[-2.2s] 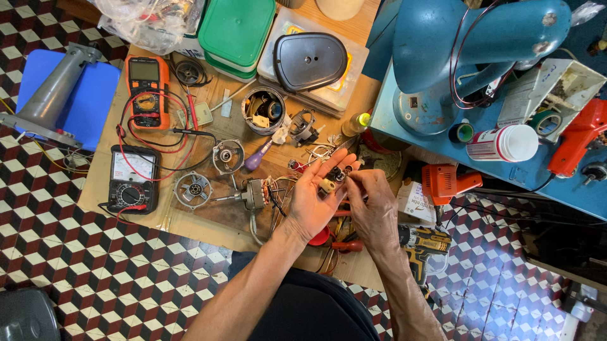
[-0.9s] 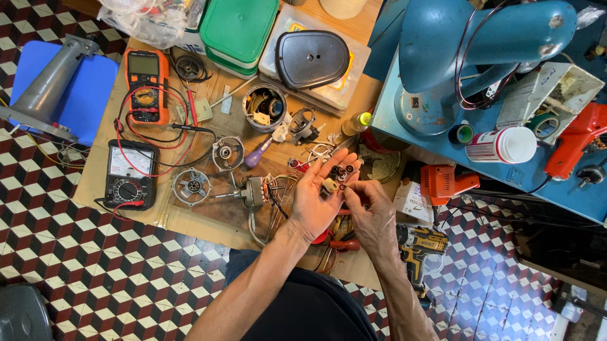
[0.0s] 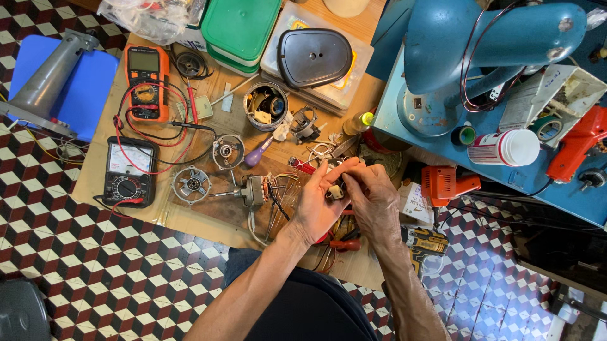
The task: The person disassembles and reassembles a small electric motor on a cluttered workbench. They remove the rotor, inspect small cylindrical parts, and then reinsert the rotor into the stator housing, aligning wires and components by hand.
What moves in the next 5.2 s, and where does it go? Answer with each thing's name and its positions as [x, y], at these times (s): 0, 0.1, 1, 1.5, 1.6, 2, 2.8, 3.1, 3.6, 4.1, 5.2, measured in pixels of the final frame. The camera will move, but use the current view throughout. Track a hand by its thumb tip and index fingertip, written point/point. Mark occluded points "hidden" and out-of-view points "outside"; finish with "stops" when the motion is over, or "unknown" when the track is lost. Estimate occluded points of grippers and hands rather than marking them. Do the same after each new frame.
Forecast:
left hand: [322, 161]/[356, 159] [321, 162]/[354, 159] [318, 160]/[351, 157] [319, 161]/[352, 160] [317, 160]/[350, 159] [317, 160]/[349, 156] [318, 161]/[348, 156] [315, 159]/[346, 154] [318, 161]/[350, 156] [313, 158]/[344, 152] [316, 162]/[348, 158]
right hand: [346, 178]/[348, 169] [350, 178]/[350, 169] [355, 182]/[357, 174] [352, 173]/[355, 170] [361, 175]/[359, 172] [357, 189]/[358, 181] [357, 176]/[358, 171] [351, 191]/[352, 184] [346, 186]/[349, 183] [355, 186]/[355, 186] [354, 189]/[354, 178]

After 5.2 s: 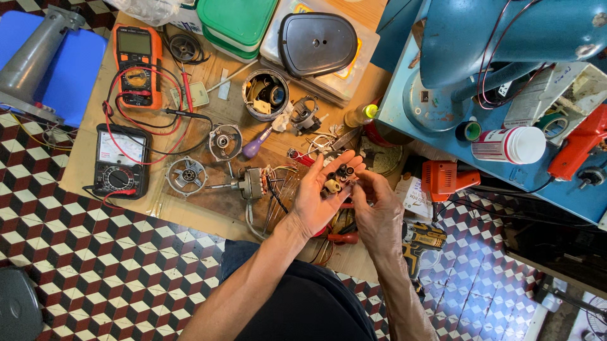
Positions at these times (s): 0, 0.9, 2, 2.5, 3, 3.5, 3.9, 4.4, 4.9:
handful of small bushings and plastic parts: [337, 180] [330, 178] [332, 178] [332, 178] [335, 177] [335, 176] [341, 176] [339, 174] [349, 180]
left hand: [317, 155]/[350, 152] [310, 154]/[343, 152] [314, 153]/[349, 149] [313, 154]/[350, 150] [314, 153]/[350, 148] [310, 152]/[348, 150] [311, 150]/[355, 149] [311, 149]/[353, 146] [348, 157]/[368, 161]
right hand: [356, 185]/[357, 173] [365, 182]/[359, 178] [342, 203]/[341, 192] [341, 191]/[344, 185] [339, 193]/[341, 181] [352, 189]/[353, 176] [333, 198]/[336, 182] [339, 191]/[337, 185] [372, 209]/[364, 206]

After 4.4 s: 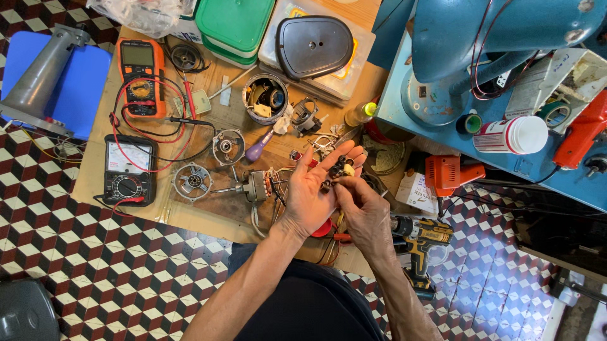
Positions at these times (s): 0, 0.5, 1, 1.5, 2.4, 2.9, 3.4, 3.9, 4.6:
handful of small bushings and plastic parts: [338, 172] [350, 178] [575, 131] [561, 161] hidden hidden hidden hidden hidden
motor stator with copper windings and wires: [260, 186] [260, 186] [260, 186] [260, 186] [260, 186] [259, 192] [253, 197] stops
left hand: [308, 148]/[351, 144] [347, 154]/[367, 158] [597, 87]/[604, 123] outside/[601, 137] [330, 233]/[334, 224] [260, 214]/[250, 169] [217, 185]/[222, 165] [156, 202]/[165, 195] [247, 216]/[239, 171]
right hand: [338, 189]/[337, 183] [373, 206]/[365, 204] [419, 271]/[412, 265] [440, 281]/[428, 275] [339, 233]/[329, 229] [300, 194]/[300, 194] [289, 192]/[288, 192] [290, 191]/[292, 192] [283, 190]/[282, 191]

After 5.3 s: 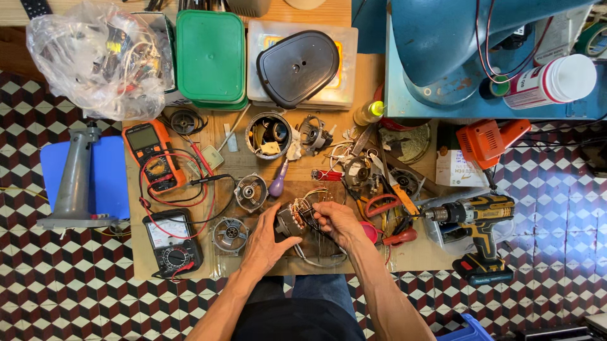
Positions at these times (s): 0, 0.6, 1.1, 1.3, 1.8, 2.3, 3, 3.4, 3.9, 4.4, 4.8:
motor stator with copper windings and wires: [292, 219] [296, 218] [296, 222] [300, 225] [320, 230] [312, 227] [303, 228] [302, 224] [306, 222] [309, 222] [311, 223]
left hand: [301, 240]/[277, 201] [303, 239]/[280, 201] [307, 237]/[284, 195] [303, 241]/[285, 202] [316, 250]/[294, 205] [309, 254]/[286, 209] [288, 235]/[285, 211] [291, 230]/[286, 206] [290, 227]/[287, 207] [299, 229]/[288, 206] [300, 229]/[290, 205]
right hand: [316, 206]/[317, 208] [322, 205]/[320, 205] [320, 209]/[318, 209] [326, 213]/[322, 217] [336, 234]/[332, 231] [323, 237]/[320, 233] [306, 241]/[304, 236] [300, 241]/[304, 230] [302, 238]/[305, 226] [307, 233]/[309, 227] [324, 241]/[324, 233]

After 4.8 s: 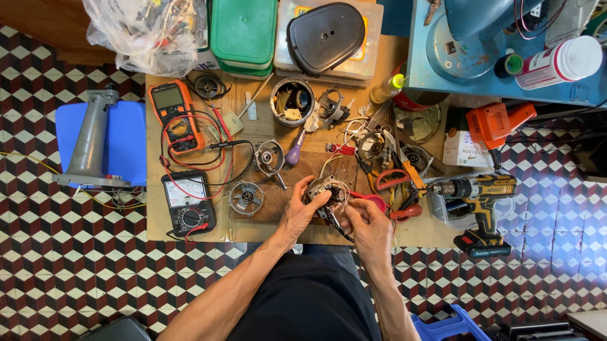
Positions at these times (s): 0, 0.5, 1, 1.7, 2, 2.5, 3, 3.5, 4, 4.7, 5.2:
right hand: [349, 205]/[347, 200] [350, 201]/[347, 197] [345, 202]/[349, 194] [341, 202]/[344, 195] [342, 207]/[349, 191] [340, 199]/[342, 193] [343, 208]/[342, 194] [355, 213]/[337, 199] [336, 194]/[340, 192] [338, 205]/[338, 194] [333, 198]/[335, 194]

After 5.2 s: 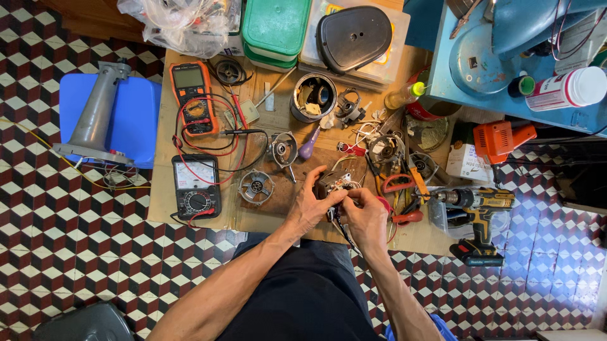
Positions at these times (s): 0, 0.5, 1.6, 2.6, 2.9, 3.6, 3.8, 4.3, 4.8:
motor stator with copper windings and wires: [337, 189] [337, 192] [344, 193] [385, 193] [403, 186] [429, 181] [428, 180] [432, 185] [419, 181]
metal rotor with shaft: hidden hidden hidden [352, 140] [352, 140] [363, 135] [359, 133] [348, 135] [331, 154]
left hand: [343, 194]/[324, 167] [337, 189]/[326, 171] [341, 183]/[324, 172] [303, 214]/[309, 215] [337, 174]/[321, 169] [373, 141]/[354, 119] [369, 140]/[352, 119] [361, 132]/[344, 122] [308, 144]/[331, 145]
right hand: [344, 196]/[344, 193] [345, 200]/[348, 191] [340, 212]/[372, 177] [395, 210]/[397, 170] [414, 201]/[414, 170] [446, 195]/[434, 173] [448, 195]/[435, 172] [449, 200]/[433, 183] [434, 197]/[423, 178]

